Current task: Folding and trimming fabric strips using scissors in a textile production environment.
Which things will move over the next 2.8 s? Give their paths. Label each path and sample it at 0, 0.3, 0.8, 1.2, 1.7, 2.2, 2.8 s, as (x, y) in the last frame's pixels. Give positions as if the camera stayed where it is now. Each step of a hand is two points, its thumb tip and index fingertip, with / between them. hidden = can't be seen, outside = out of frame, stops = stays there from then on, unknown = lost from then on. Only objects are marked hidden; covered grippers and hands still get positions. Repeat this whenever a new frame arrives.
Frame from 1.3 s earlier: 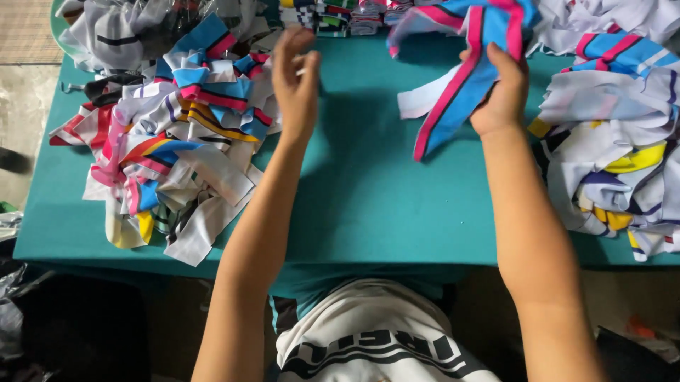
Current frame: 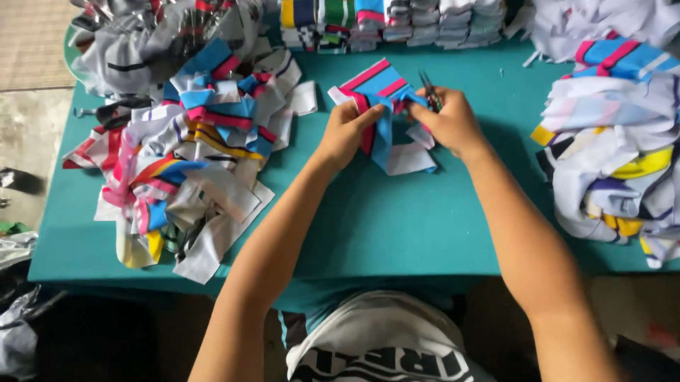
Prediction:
small black thread snips: (430, 93) (424, 94) (438, 81) (444, 80) (393, 131) hidden hidden
left hand: (384, 106)/(370, 123) (371, 114)/(337, 73) (376, 107)/(389, 89) (354, 92)/(352, 66) (376, 103)/(364, 66) (373, 99)/(375, 71) (386, 115)/(379, 71)
right hand: (407, 106)/(408, 97) (400, 106)/(406, 101) (416, 87)/(418, 93) (428, 80)/(423, 77) (393, 104)/(395, 140) (398, 101)/(403, 129) (397, 102)/(402, 130)

